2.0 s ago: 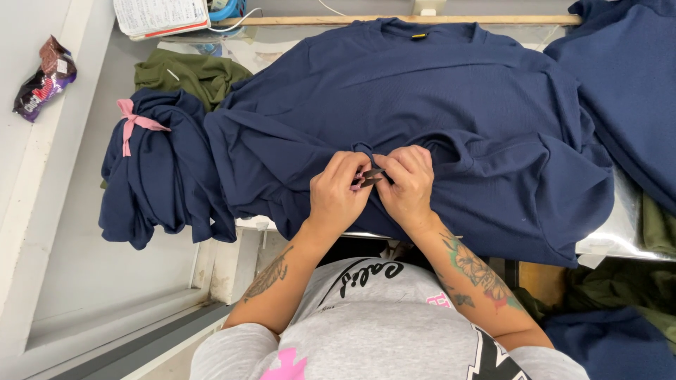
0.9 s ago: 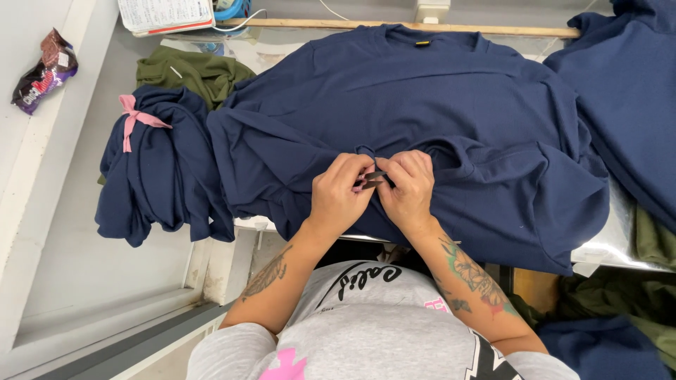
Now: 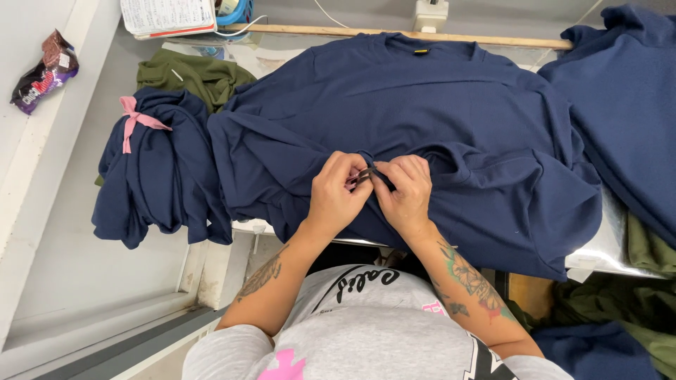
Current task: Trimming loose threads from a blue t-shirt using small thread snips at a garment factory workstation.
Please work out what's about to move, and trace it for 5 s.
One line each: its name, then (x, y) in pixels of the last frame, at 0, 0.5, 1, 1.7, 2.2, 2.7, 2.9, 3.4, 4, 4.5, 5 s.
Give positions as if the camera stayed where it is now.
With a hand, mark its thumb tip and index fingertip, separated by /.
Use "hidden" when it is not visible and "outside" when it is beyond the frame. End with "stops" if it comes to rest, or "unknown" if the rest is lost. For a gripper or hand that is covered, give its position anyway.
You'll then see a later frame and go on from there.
left hand: (364, 170)/(366, 169) (370, 171)/(370, 168) (368, 171)/(369, 169) (364, 167)/(363, 153) (364, 164)/(359, 160) (370, 171)/(368, 168) (369, 171)/(371, 168) (364, 174)/(366, 170) (363, 173)/(366, 174) (362, 174)/(364, 173) (367, 169)/(368, 168)

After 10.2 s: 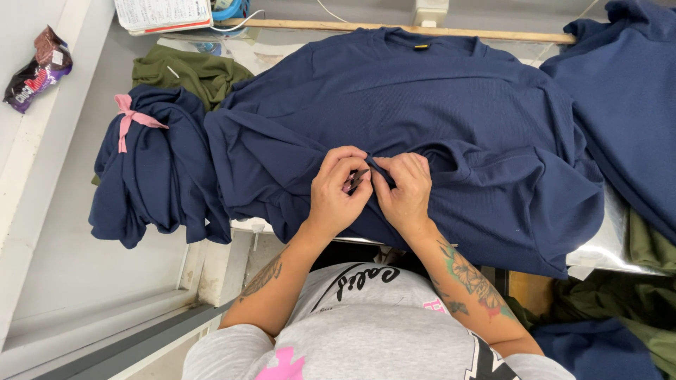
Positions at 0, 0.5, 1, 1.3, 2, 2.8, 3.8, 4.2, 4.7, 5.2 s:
small black thread snips: (355, 179) (355, 179) (356, 179) (356, 179) (355, 179) (351, 178) (362, 181) (376, 183) (356, 175) (352, 174)
left hand: (364, 174)/(367, 173) (363, 174)/(366, 173) (362, 175)/(367, 172) (363, 174)/(366, 173) (364, 174)/(367, 173) (366, 168)/(369, 164) (372, 167)/(373, 163) (372, 166)/(374, 163) (367, 168)/(369, 167) (367, 162)/(368, 158)

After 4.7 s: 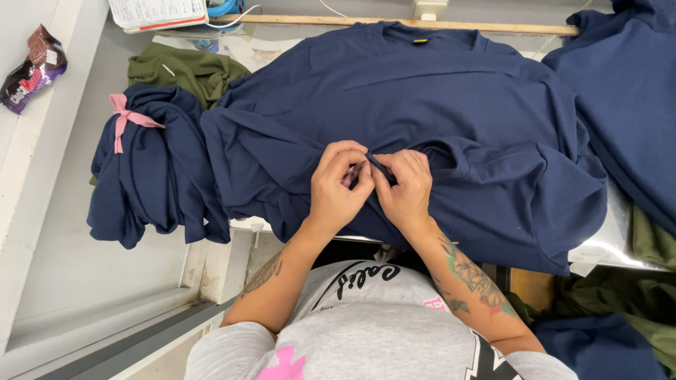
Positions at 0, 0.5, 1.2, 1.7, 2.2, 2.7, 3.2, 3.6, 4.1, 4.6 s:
small black thread snips: (354, 173) (350, 172) (347, 173) (345, 173) (359, 183) (376, 179) (348, 165) (358, 168) (342, 159) (339, 156)
left hand: (365, 166)/(367, 166) (365, 160)/(366, 156) (362, 161)/(365, 155) (359, 164)/(357, 155) (366, 166)/(369, 162) (367, 169)/(371, 167) (364, 163)/(364, 160) (370, 158)/(368, 145) (349, 155)/(348, 150) (348, 147)/(347, 144)
right hand: (374, 162)/(374, 158) (372, 162)/(373, 159) (372, 162)/(372, 159) (373, 161)/(373, 158) (374, 161)/(374, 159) (374, 160)/(374, 160) (374, 160)/(375, 160) (374, 162)/(374, 160) (451, 156)/(463, 140) (506, 159)/(510, 145)

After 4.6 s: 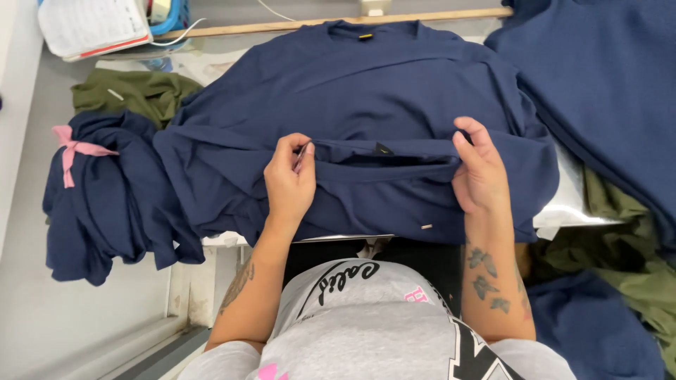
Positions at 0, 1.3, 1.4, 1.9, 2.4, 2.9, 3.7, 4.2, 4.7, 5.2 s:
small black thread snips: (300, 156) (419, 167) (419, 168) (401, 158) (405, 165) (398, 160) (396, 160) stops
left hand: (307, 147)/(306, 143) (414, 154)/(423, 151) (413, 158)/(421, 151) (394, 149)/(402, 143) (400, 156)/(408, 150) (400, 152)/(409, 148) (402, 152)/(408, 150) (400, 153)/(406, 148) stops
right hand: (458, 137)/(460, 124) (445, 147)/(452, 123) (444, 148)/(450, 125) (405, 151)/(411, 145) stops

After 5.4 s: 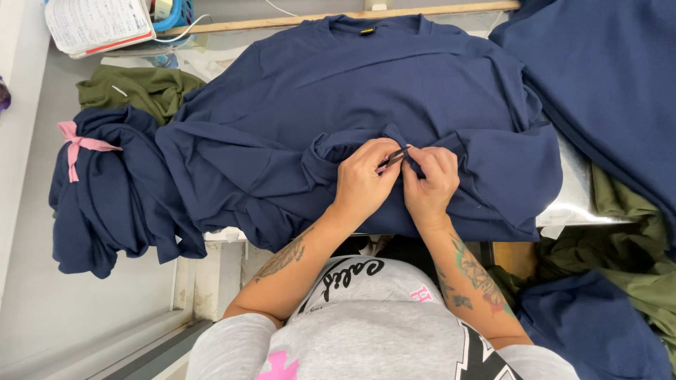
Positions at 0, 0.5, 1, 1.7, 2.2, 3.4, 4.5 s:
small black thread snips: (391, 158) (396, 160) (392, 160) (389, 162) (393, 171) stops

